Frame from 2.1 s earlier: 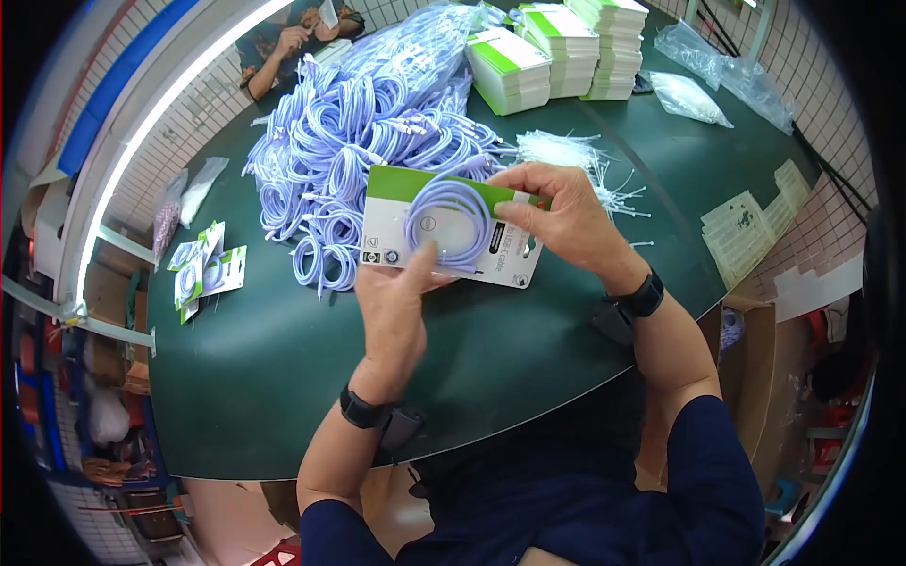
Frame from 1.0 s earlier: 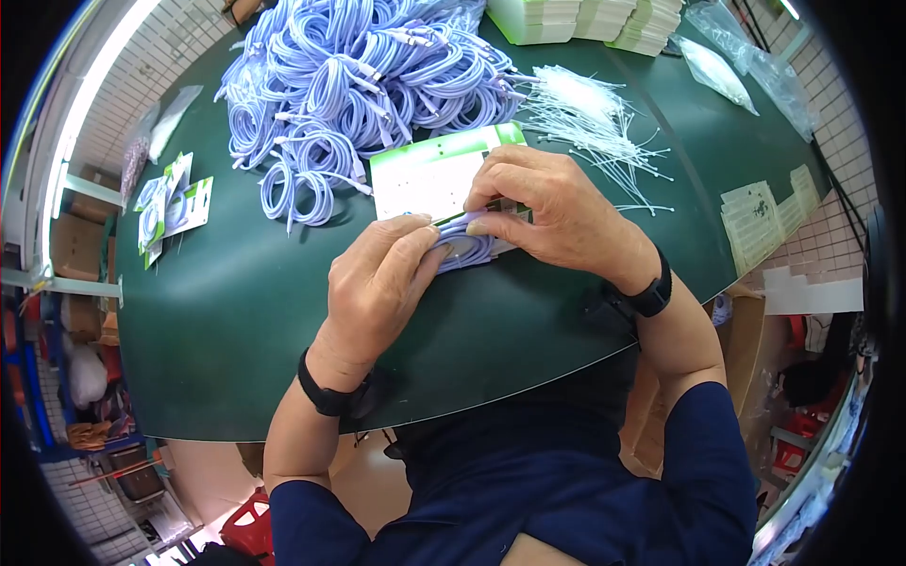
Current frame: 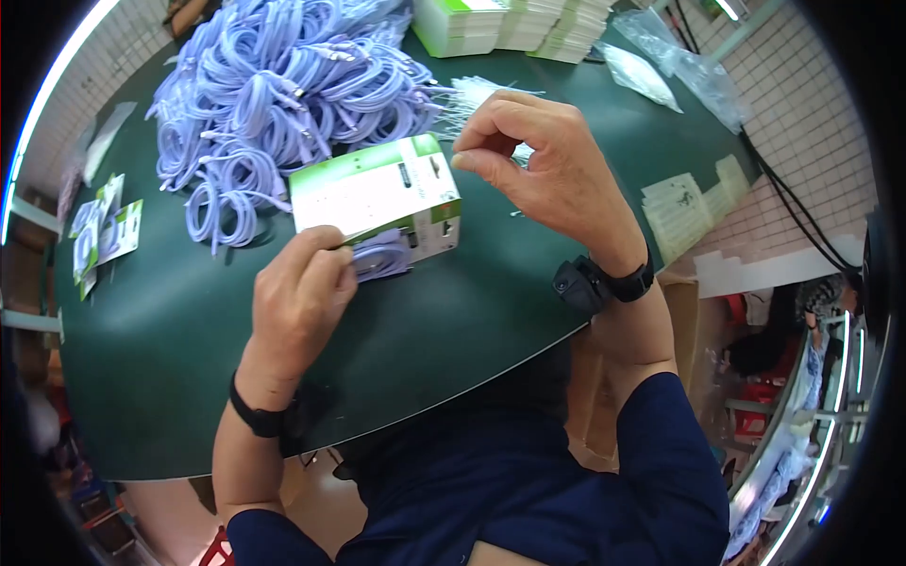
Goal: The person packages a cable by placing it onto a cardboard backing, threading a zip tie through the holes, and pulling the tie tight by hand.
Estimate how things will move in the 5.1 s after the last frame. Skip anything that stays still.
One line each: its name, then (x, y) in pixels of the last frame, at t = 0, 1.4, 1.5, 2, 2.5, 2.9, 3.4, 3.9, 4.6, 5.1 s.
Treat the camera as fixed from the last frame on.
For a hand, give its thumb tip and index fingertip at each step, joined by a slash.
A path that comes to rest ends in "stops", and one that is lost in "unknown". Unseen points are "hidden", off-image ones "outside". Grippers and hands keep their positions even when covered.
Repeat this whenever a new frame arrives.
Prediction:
green and white backing card: (392, 245) (393, 254) (395, 256) (407, 269) (424, 274) (422, 273) stops
coiled purple cable: (374, 256) (373, 268) (375, 270) (387, 281) (403, 284) (402, 283) stops
white zip tie: hidden hidden (533, 195) (521, 163) (436, 174) (439, 191) (391, 153) (398, 178) (386, 189) (383, 201)
left hand: (349, 262)/(343, 259) (346, 272)/(340, 269) (347, 273)/(342, 272) (359, 284)/(354, 284) (371, 288)/(372, 286) unknown
right hand: (466, 166)/(471, 152) (519, 187)/(527, 184) (520, 179)/(526, 177) (488, 122)/(493, 126) (402, 127)/(402, 127) (403, 151)/(394, 148) (394, 170)/(378, 168) (394, 179)/(397, 192) (378, 197)/(387, 204) (378, 213)/(385, 218)

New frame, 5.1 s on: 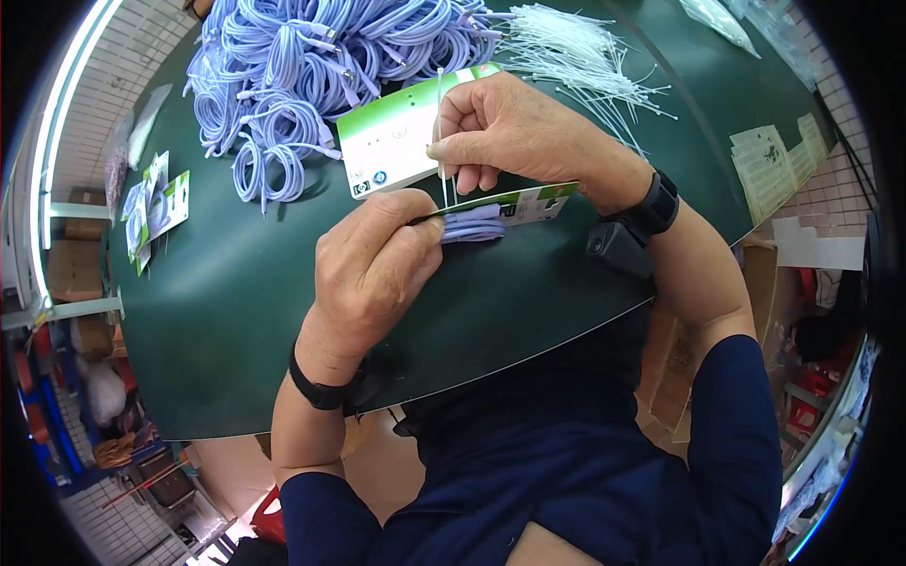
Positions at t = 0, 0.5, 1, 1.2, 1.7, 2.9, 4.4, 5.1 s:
green and white backing card: (490, 214) (492, 217) (492, 217) (493, 216) (465, 214) (454, 239) (449, 243) (427, 237)
coiled purple cable: (467, 225) (469, 228) (471, 229) (470, 229) (448, 235) (453, 238) (444, 245) (424, 240)
white zip tie: (440, 139) (445, 188) (456, 236) (461, 241) (439, 186) (411, 191) (409, 221) (406, 202)
left hand: (431, 233)/(430, 228) (432, 234)/(431, 229) (435, 235)/(437, 234) (435, 232)/(437, 231) (416, 225)/(411, 216) (422, 224)/(414, 207) (416, 229)/(415, 206) (393, 232)/(410, 198)
right hand: (435, 152)/(445, 157) (444, 196)/(453, 194) (435, 194)/(436, 207) (435, 188)/(428, 194) (464, 131)/(444, 119) (405, 186)/(418, 172) (436, 211)/(403, 210) (433, 221)/(404, 219)

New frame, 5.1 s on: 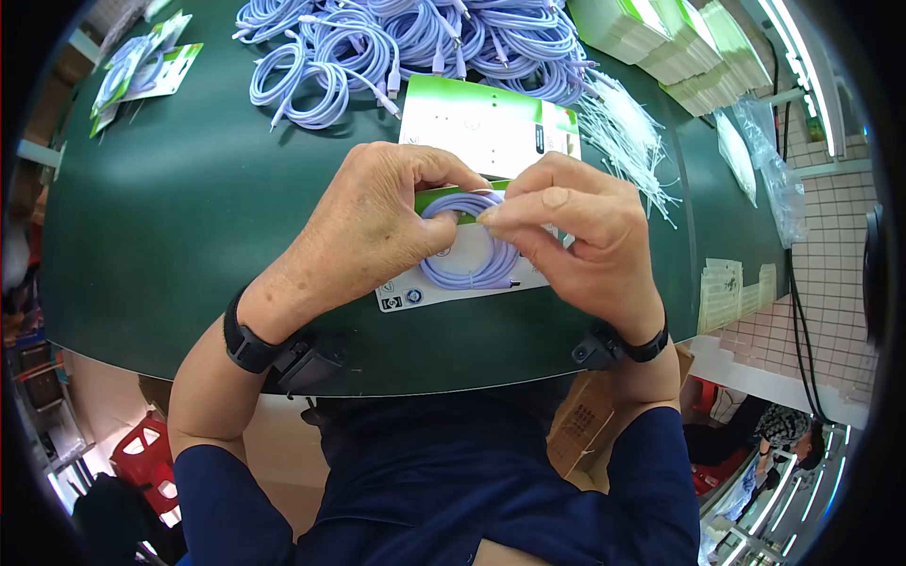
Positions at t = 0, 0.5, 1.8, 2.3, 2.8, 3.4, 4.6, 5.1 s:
green and white backing card: (473, 241) (459, 238) (460, 241) (467, 243) (494, 236) (504, 250) (511, 254) (471, 127)
coiled purple cable: (469, 242) (454, 239) (451, 242) (453, 243) (468, 243) (475, 255) (492, 259) (460, 152)
white zip tie: (490, 201) (485, 206) (468, 211) (460, 208) (448, 200) (448, 212) (489, 192) hidden
left hand: (441, 219)/(472, 195) (424, 215)/(460, 185) (421, 217)/(460, 190) (430, 220)/(463, 192) (425, 206)/(476, 173) (432, 214)/(482, 182) (468, 255)/(495, 230) (433, 134)/(419, 95)
right hand: (501, 230)/(487, 217) (491, 234)/(477, 226) (472, 250)/(464, 249) (476, 256)/(465, 241) (608, 110)/(604, 110) (522, 214)/(484, 159) (525, 178)/(534, 180) (498, 168)/(469, 145)

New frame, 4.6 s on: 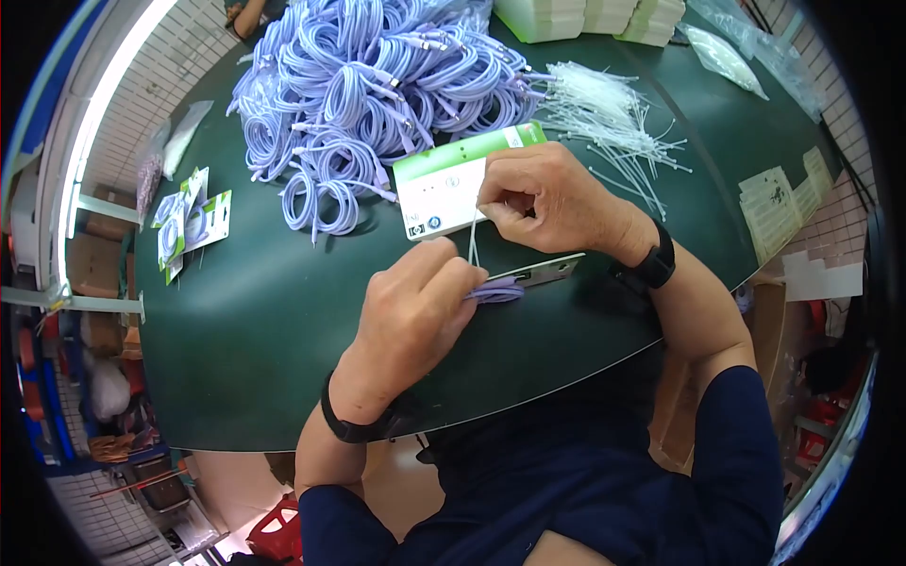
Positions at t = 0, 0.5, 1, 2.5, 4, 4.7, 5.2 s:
green and white backing card: (503, 280) (431, 199) (441, 202) (520, 240) (529, 171) (520, 155) (520, 167)
coiled purple cable: (488, 290) (431, 222) (448, 223) (527, 263) (535, 196) (527, 179) (530, 192)
left hand: (473, 293)/(477, 269) (404, 220)/(387, 193) (410, 203)/(382, 152) (517, 229)/(532, 206) (565, 249)/(590, 212) (535, 240)/(550, 216) (541, 243)/(554, 221)
right hand: (497, 213)/(504, 211) (460, 222)/(439, 211) (478, 221)/(451, 193) (529, 174)/(487, 205) (546, 116)/(519, 129) (551, 106)/(518, 119) (541, 108)/(513, 123)

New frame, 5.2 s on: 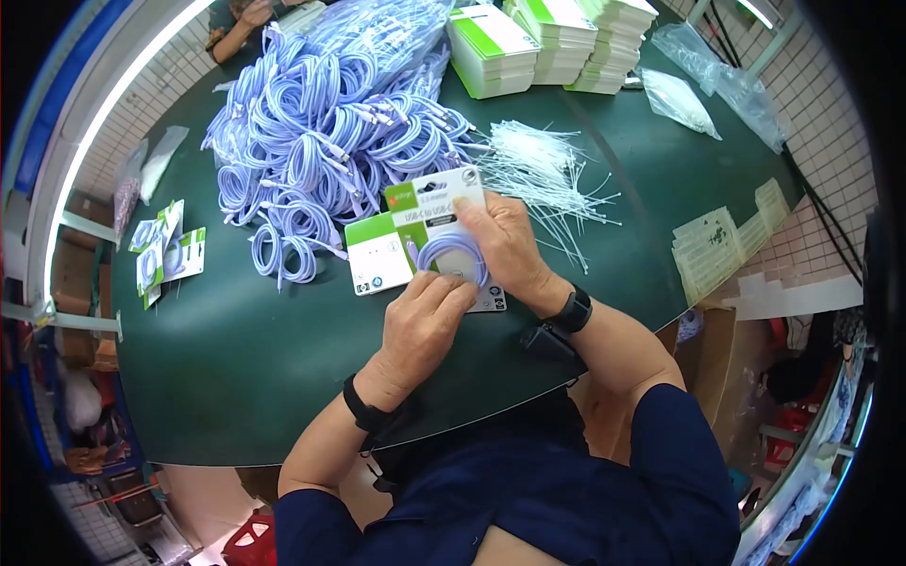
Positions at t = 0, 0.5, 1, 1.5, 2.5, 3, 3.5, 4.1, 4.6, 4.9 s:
green and white backing card: (444, 243) (437, 254) (440, 247) (429, 239) (417, 251) (420, 260) (421, 255) (389, 231) (400, 250) (403, 264)
coiled purple cable: (452, 265) (445, 275) (449, 271) (430, 264) (415, 276) (415, 284) (412, 281) (390, 260) (410, 274) (412, 288)
left hand: (462, 304)/(470, 289) (434, 266)/(437, 240) (437, 257)/(431, 239) (417, 262)/(391, 217) (408, 270)/(386, 265) (412, 274)/(390, 272) (403, 271)/(385, 272) (378, 265)/(358, 236) (395, 263)/(401, 230) (399, 268)/(403, 249)
right hand: (464, 192)/(442, 203) (451, 213)/(429, 217) (464, 205)/(440, 208) (471, 181)/(483, 145) (432, 248)/(422, 239) (431, 256)/(424, 249) (424, 257)/(409, 254) (427, 227)/(468, 156) (420, 256)/(415, 220) (418, 274)/(408, 239)

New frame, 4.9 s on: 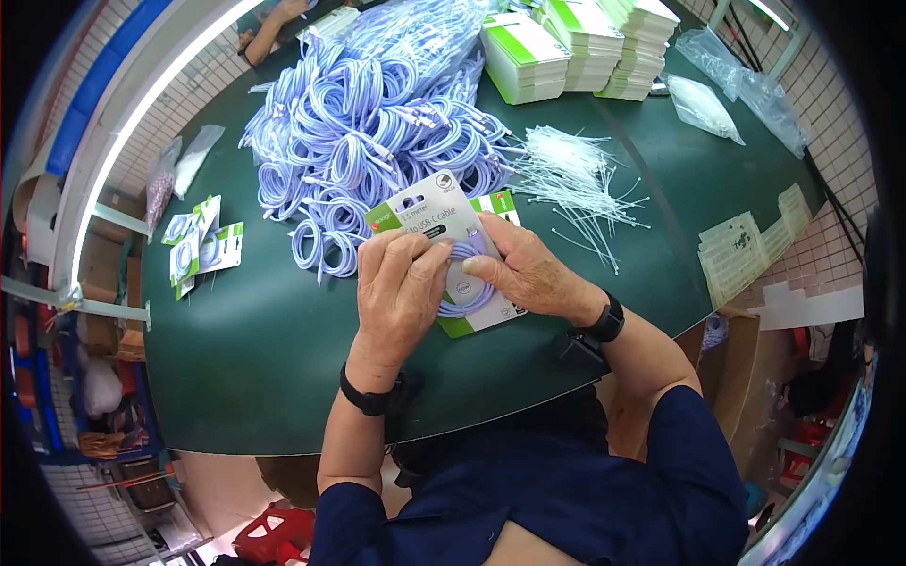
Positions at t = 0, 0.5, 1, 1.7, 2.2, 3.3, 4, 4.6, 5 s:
green and white backing card: (447, 256) (448, 259) (455, 239) (456, 240) (472, 223) (478, 234) (476, 223) (467, 247) (461, 259)
coiled purple cable: (456, 279) (459, 283) (465, 262) (469, 264) (482, 241) (487, 254) (487, 245) (477, 270) (474, 282)
left hand: (443, 261)/(448, 242) (449, 260)/(456, 243) (426, 251)/(425, 246) (447, 256)/(459, 231) (500, 298)/(498, 259) (481, 305)/(498, 297) (505, 289)/(516, 272) (473, 257)/(478, 232) (475, 269)/(475, 252)
right hand: (462, 265)/(452, 233) (463, 257)/(451, 223) (468, 240)/(460, 206) (482, 231)/(473, 206) (501, 200)/(485, 188) (488, 208)/(475, 200) (502, 196)/(476, 191) (495, 210)/(463, 213) (483, 224)/(454, 235)

